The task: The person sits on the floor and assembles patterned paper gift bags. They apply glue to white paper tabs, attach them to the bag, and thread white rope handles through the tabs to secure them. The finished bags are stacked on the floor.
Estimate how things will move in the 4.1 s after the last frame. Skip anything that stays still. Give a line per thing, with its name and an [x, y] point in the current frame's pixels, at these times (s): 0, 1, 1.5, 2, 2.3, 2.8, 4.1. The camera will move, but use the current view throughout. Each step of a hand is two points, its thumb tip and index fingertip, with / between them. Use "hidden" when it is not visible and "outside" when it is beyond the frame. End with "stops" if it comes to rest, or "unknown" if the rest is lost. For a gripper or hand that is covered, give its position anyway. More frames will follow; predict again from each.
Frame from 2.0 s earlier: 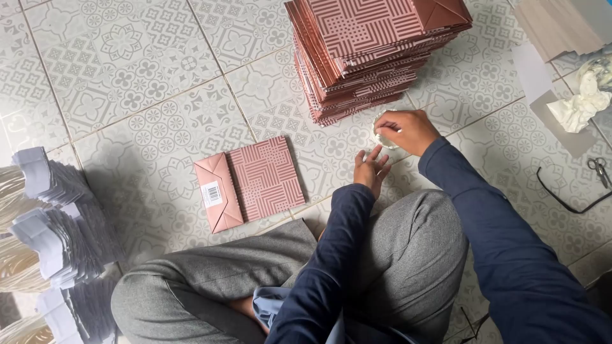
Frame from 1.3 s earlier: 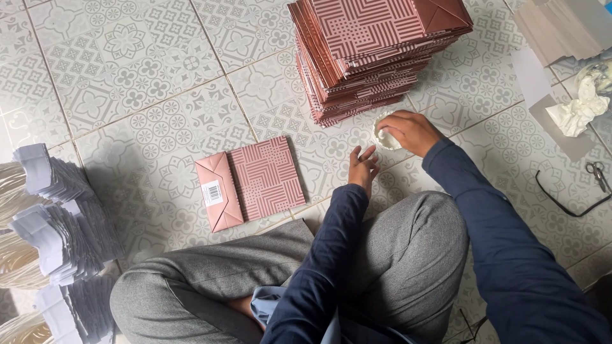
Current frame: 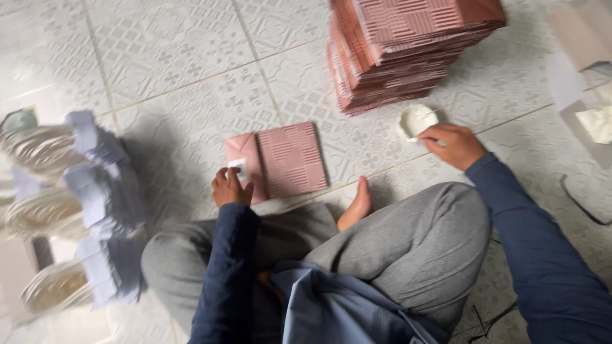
thin glue applicator stick: [421, 139] [267, 160] [272, 169] stops
left hand: [253, 187]/[237, 173] [256, 179]/[251, 179] stops
right hand: [424, 139]/[420, 136] [288, 156]/[291, 156] [287, 163]/[290, 159] stops

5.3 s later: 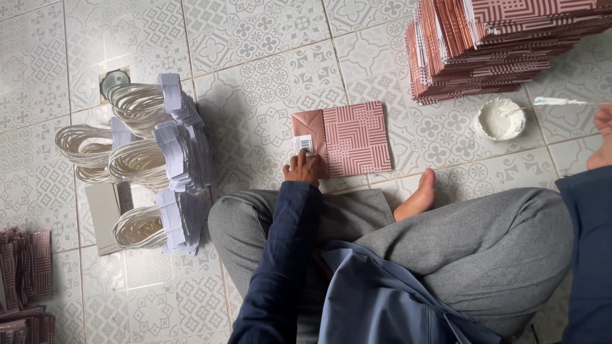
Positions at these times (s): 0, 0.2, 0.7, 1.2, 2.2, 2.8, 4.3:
thin glue applicator stick: [572, 102] [556, 109] [538, 119] [531, 128] hidden hidden [532, 135]
white rope handle with paper tab: hidden hidden hidden hidden [171, 226] [166, 231] [390, 152]
white rope handle with paper tab: hidden hidden hidden hidden hidden [171, 232] [398, 152]
left hand: [311, 173]/[319, 157] [308, 172]/[318, 160] [318, 171]/[319, 156] [313, 169]/[319, 157] [145, 241]/[111, 243] [128, 252]/[117, 250] [373, 163]/[364, 139]
right hand: [579, 159]/[603, 106] [589, 109]/[595, 103] [559, 117]/[564, 113] [554, 130]/[549, 112] [193, 227]/[200, 204] [189, 232]/[188, 212] [549, 142]/[551, 136]

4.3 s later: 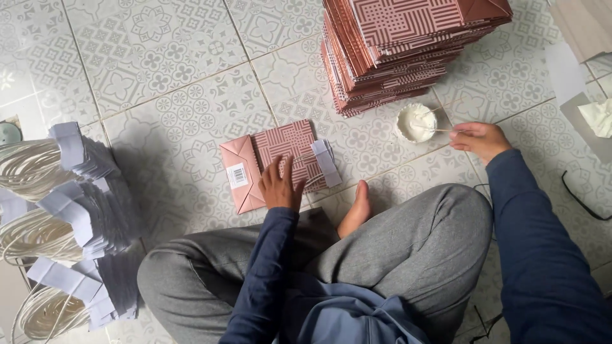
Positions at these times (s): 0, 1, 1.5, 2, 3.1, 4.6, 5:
thin glue applicator stick: [438, 130] [414, 142] [428, 131] [436, 148] [339, 155] [341, 150] [351, 170]
left hand: [305, 178]/[290, 157] [318, 188]/[307, 160] [320, 187]/[308, 159] [321, 186]/[307, 159] [323, 186]/[312, 161] [325, 180]/[313, 155] [317, 175]/[302, 150]
right hand: [452, 136]/[453, 129] [423, 157]/[415, 157] [443, 134]/[439, 126] [445, 157]/[445, 150] [340, 155]/[338, 156] [342, 147]/[342, 152] [352, 165]/[348, 171]

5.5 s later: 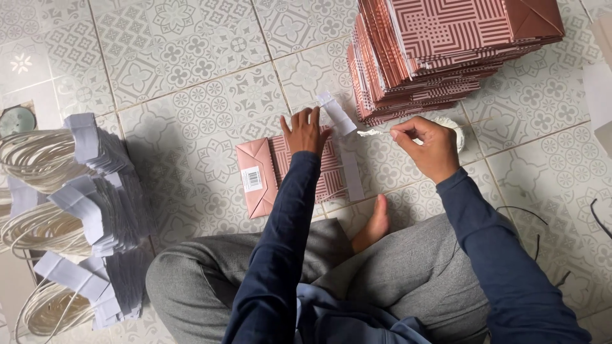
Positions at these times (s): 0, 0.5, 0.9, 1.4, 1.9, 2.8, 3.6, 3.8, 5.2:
thin glue applicator stick: [383, 132] [384, 135] [367, 160] [361, 164] [368, 191] [366, 184] [422, 145] [461, 141] hidden
white rope handle with paper tab: [344, 178] [344, 178] [348, 181] [348, 180] [346, 179] [347, 180] [348, 181] [348, 180] [414, 149]
left hand: [329, 133]/[317, 109] [336, 151]/[329, 123] [341, 194]/[335, 166] [342, 195]/[335, 169] [343, 194]/[336, 169] [343, 193]/[337, 169] [342, 193]/[336, 169] [342, 194]/[335, 168] [348, 163]/[314, 148]
right hand: [394, 134]/[393, 126] [395, 134]/[393, 127] [370, 157]/[371, 162] [365, 159]/[367, 162] [370, 190]/[371, 192] [368, 181]/[369, 183] [447, 141]/[436, 138] [486, 142]/[472, 140] [400, 126]/[391, 117]

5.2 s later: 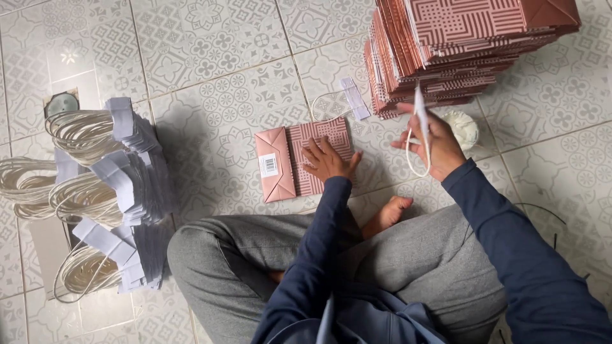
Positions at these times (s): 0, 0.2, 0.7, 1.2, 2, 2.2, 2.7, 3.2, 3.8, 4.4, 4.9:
pink patterned paper gift bag: [304, 160] [303, 160] [288, 166] [290, 166] stops
white rope handle with paper tab: [419, 132] [387, 141] [353, 171] [344, 163] [348, 174] [349, 173] [349, 173] [350, 173] [353, 173] [356, 178] [356, 178]
left hand: [358, 155]/[326, 138] [336, 153]/[326, 139] [316, 168]/[317, 160] [318, 170]/[318, 169] [329, 174]/[327, 173] [330, 173]/[327, 173] [331, 174]/[328, 172] [331, 174]/[332, 166] [335, 169]/[336, 161] [348, 173]/[340, 149] [338, 169]/[327, 145]
right hand: [409, 115]/[400, 106] [405, 139]/[397, 127] [361, 158]/[358, 153] [346, 151]/[344, 148] [347, 161]/[346, 159] [348, 161]/[347, 159] [349, 162]/[347, 159] [348, 162]/[347, 160] [347, 161]/[347, 159] [336, 142]/[329, 134] [331, 140]/[332, 134]

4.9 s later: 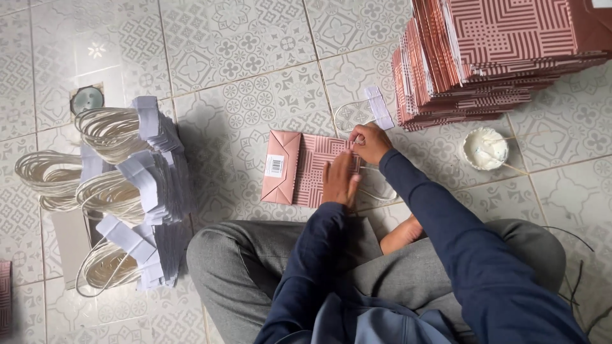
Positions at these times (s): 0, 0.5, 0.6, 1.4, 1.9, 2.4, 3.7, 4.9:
pink patterned paper gift bag: [312, 171] [299, 151] [299, 156] [292, 150] stops
white rope handle with paper tab: [367, 111] [367, 111] [367, 111] [392, 119] [353, 178] [344, 178] [350, 182] [356, 184]
white rope handle with paper tab: [377, 187] [364, 178] [366, 187] [343, 174] [339, 169] [343, 170] [356, 175] [361, 179]
left hand: [360, 177]/[349, 152] [274, 177]/[255, 180] [289, 184]/[255, 183] [320, 182]/[325, 179] [317, 182]/[321, 178] [323, 183]/[326, 179] [330, 187]/[335, 185] [350, 164]/[352, 145]
right hand: [352, 146]/[353, 139] [310, 200]/[315, 200] [308, 200]/[310, 188] [424, 110]/[421, 102] [370, 170]/[368, 166] [361, 171]/[359, 165] [362, 173]/[362, 171] [363, 174]/[362, 165]

